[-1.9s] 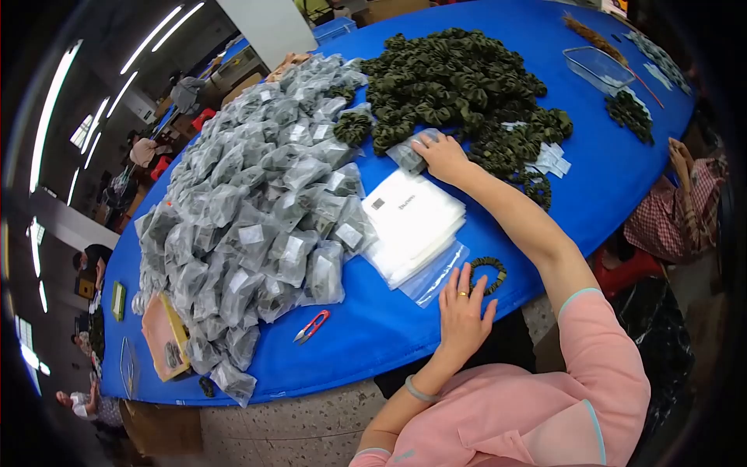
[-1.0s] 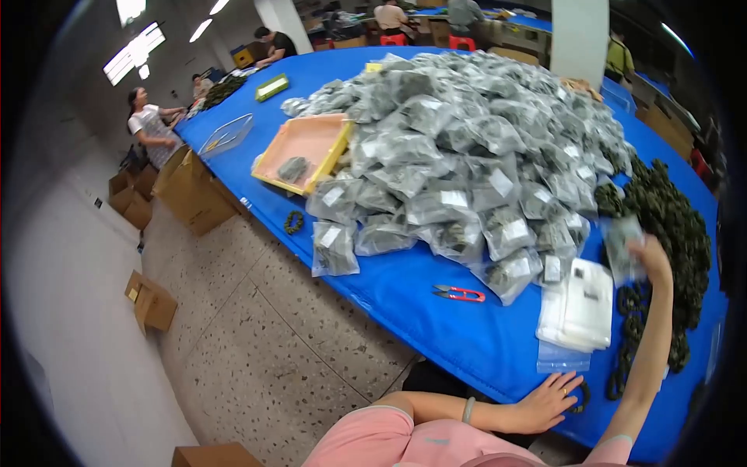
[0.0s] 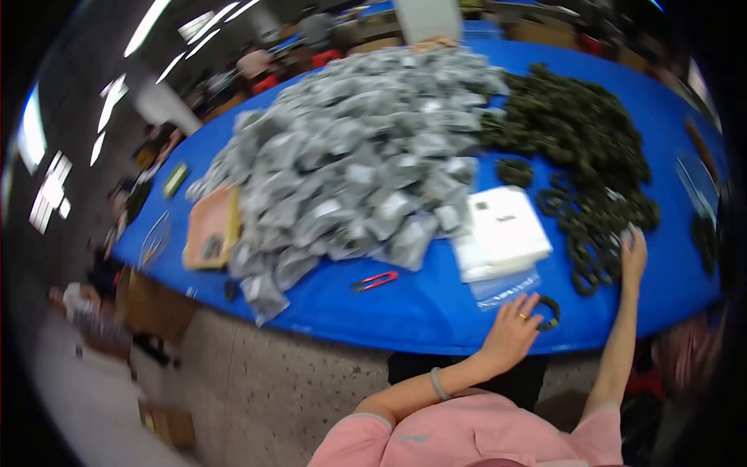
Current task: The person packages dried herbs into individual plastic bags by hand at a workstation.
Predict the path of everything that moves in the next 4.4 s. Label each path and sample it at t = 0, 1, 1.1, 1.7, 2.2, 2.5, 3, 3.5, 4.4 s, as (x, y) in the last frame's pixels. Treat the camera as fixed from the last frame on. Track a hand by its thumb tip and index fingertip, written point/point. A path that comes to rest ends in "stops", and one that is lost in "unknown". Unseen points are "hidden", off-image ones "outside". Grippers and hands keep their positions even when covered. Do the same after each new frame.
small white sachet: hidden (634, 253) (620, 267) (555, 284) hidden hidden hidden hidden hidden
large dark green scrunchie: (514, 173) (514, 173) (514, 173) (514, 173) (514, 173) (514, 173) (514, 173) (514, 173) (539, 281)
left hand: (534, 330)/(538, 317) (545, 304)/(548, 287) (544, 315)/(551, 290) (539, 319)/(543, 291) (532, 314)/(533, 280) (235, 188)/(209, 177) (317, 249)/(324, 227) (502, 212)/(505, 203) (534, 291)/(540, 280)
right hand: (623, 233)/(630, 223) (607, 234)/(607, 225) (624, 271)/(626, 264) (555, 294)/(561, 281) (544, 303)/(548, 281) (546, 301)/(550, 281) (545, 306)/(547, 285) (549, 298)/(552, 279) (551, 295)/(553, 275)

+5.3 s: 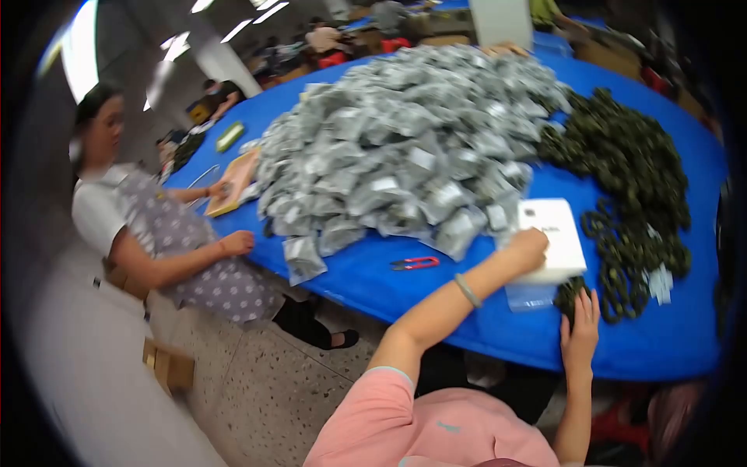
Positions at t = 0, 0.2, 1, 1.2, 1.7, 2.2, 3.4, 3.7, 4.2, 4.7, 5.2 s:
large dark green scrunchie: (571, 297) (572, 296) (572, 294) (581, 289) (603, 300) (539, 293) (554, 261) (552, 261) (545, 253) (553, 248) (562, 290)
frosted plastic bag with QR code: (551, 237) (551, 237) (551, 237) (551, 233) (540, 275) (542, 254) (530, 232) (524, 229) (533, 224) (543, 244) (559, 294)
left hand: (530, 249)/(533, 242) (538, 253)/(538, 251) (541, 242)/(540, 241) (546, 241)/(546, 240) (545, 297)/(546, 296) (536, 277)/(536, 273) (532, 242)/(508, 223) (527, 237)/(507, 225) (538, 240)/(540, 235) (554, 261)/(564, 261) (566, 313)/(571, 310)
right hand: (568, 321)/(577, 298) (570, 322)/(577, 299) (571, 321)/(579, 297) (582, 313)/(593, 291) (598, 323)/(605, 306) (551, 314)/(554, 293) (549, 282)/(551, 260) (547, 282)/(549, 259) (545, 272)/(547, 249) (555, 282)/(561, 263) (556, 332)/(561, 310)

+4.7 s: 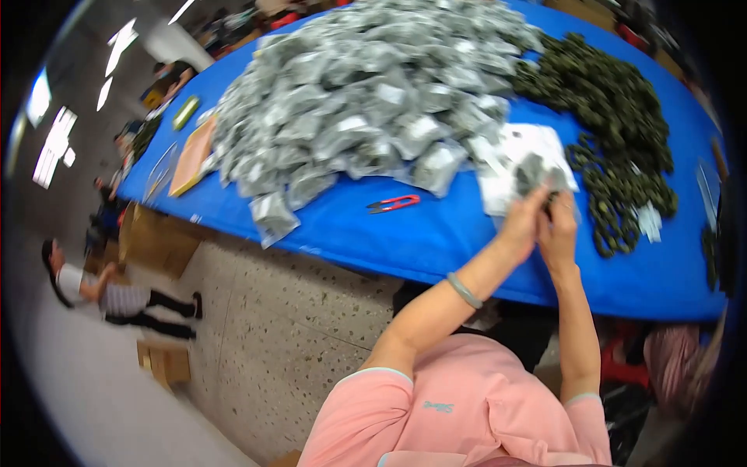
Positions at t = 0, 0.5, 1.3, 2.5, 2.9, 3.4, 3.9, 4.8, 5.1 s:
large dark green scrunchie: (539, 181) (552, 225) (559, 241) (564, 248) (567, 261) (569, 266) (557, 267) (501, 69) hidden
frosted plastic bag with QR code: (531, 175) (553, 227) (561, 250) (562, 256) (566, 274) (566, 273) (558, 269) (493, 70) (488, 67)
thin dark green scrunchie: hidden hidden hidden hidden hidden hidden hidden (628, 221) (631, 240)
left hand: (546, 191)/(556, 192) (564, 245)/(567, 243) (546, 260)/(532, 221) (535, 283)/(524, 302) (534, 283)/(526, 302) (535, 291)/(552, 286) (530, 271)/(523, 280) (495, 105)/(465, 97) (527, 181)/(527, 161)
right hand: (547, 214)/(552, 195) (553, 267)/(555, 244) (556, 282)/(559, 268) (533, 300)/(536, 297) (648, 368)/(649, 366) (580, 323)/(578, 308) (579, 288)/(577, 289) (628, 208)/(629, 203) (644, 230)/(647, 222)

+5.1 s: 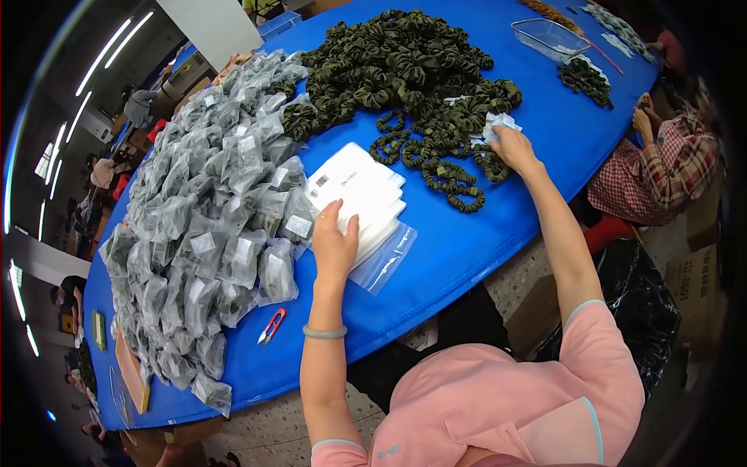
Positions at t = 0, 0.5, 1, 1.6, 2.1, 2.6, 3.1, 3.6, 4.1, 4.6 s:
thin dark green scrunchie: (493, 163) (502, 176) (498, 175) hidden hidden hidden hidden hidden hidden hidden
left hand: (350, 220)/(338, 203) (376, 235)/(367, 222) (375, 233)/(365, 223) (373, 235)/(365, 225) (371, 235)/(362, 227) (369, 238)/(360, 230) (234, 249)/(210, 235) (118, 410)/(119, 415) (115, 365)/(112, 369) (121, 410)/(116, 414)
right hand: (499, 143)/(496, 133) (514, 138)/(514, 125) (497, 185)/(507, 162) (495, 120)/(496, 97) (462, 126)/(461, 109) (325, 167)/(313, 136) (345, 137)/(333, 105) (467, 112)/(460, 98) (470, 121)/(460, 100) (475, 124)/(463, 101)

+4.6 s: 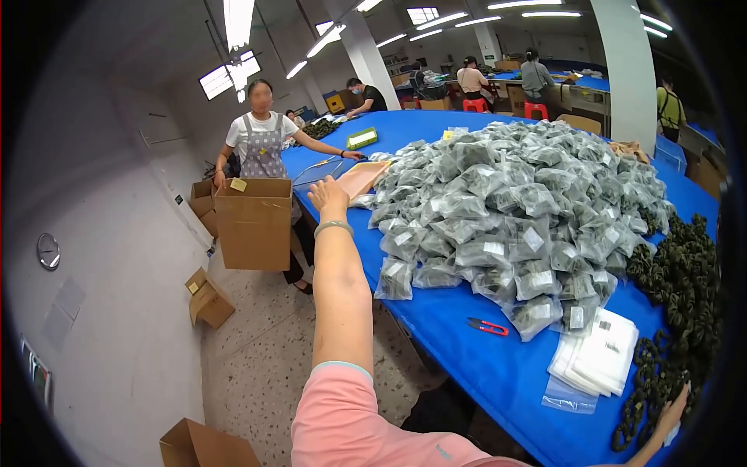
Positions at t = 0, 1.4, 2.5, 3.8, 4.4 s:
bunch of dark green scrunchies: hidden hidden (616, 427) (634, 429) (561, 444)
frosted plastic bag with QR code: hidden (608, 351) (586, 398) (566, 429) (577, 411)
left hand: (337, 190)/(329, 185) (591, 363)/(589, 362) (579, 421)/(583, 418) (563, 429)/(563, 428) (564, 421)/(561, 420)
right hand: (670, 408)/(687, 385) (688, 359)/(692, 365) (616, 439)/(635, 418) (625, 441)/(643, 428) (552, 463)/(558, 442)

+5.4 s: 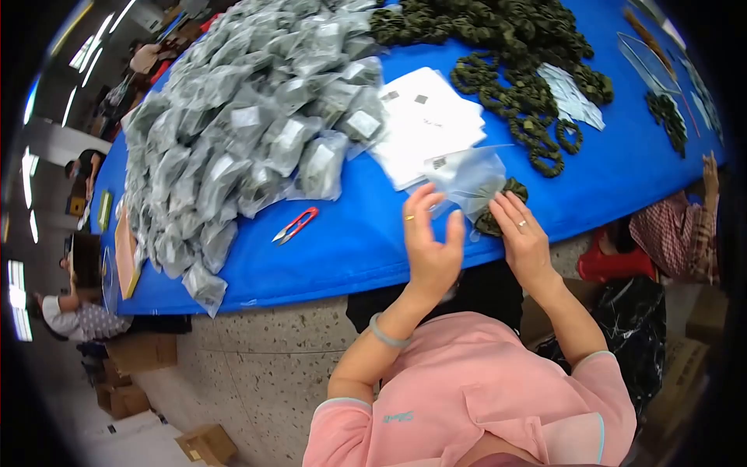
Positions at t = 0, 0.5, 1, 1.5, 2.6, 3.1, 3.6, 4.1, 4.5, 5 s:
bunch of dark green scrunchies: (500, 207) (470, 236) (465, 234) (471, 204) (488, 179) (499, 185) (501, 187) (512, 203) stops
frosted plastic bag with QR code: (467, 179) (465, 176) (459, 179) (456, 192) (499, 195) (504, 198) (507, 201) (514, 223) (510, 201) (508, 201)
left hand: (457, 218)/(445, 195) (460, 191)/(463, 188) (453, 194)/(454, 185) (463, 208)/(454, 192) (485, 232)/(473, 247) (488, 241)/(483, 264) (486, 238)/(489, 261) (465, 241)/(463, 220) (489, 241)/(496, 233) (476, 208)/(469, 222)
right hand: (503, 229)/(492, 203) (482, 250)/(468, 231) (478, 248)/(463, 237) (479, 229)/(470, 208) (530, 202)/(538, 184) (496, 255)/(499, 251) (495, 256)/(497, 259) (668, 316)/(673, 307) (544, 225)/(540, 224) (540, 212)/(542, 216)

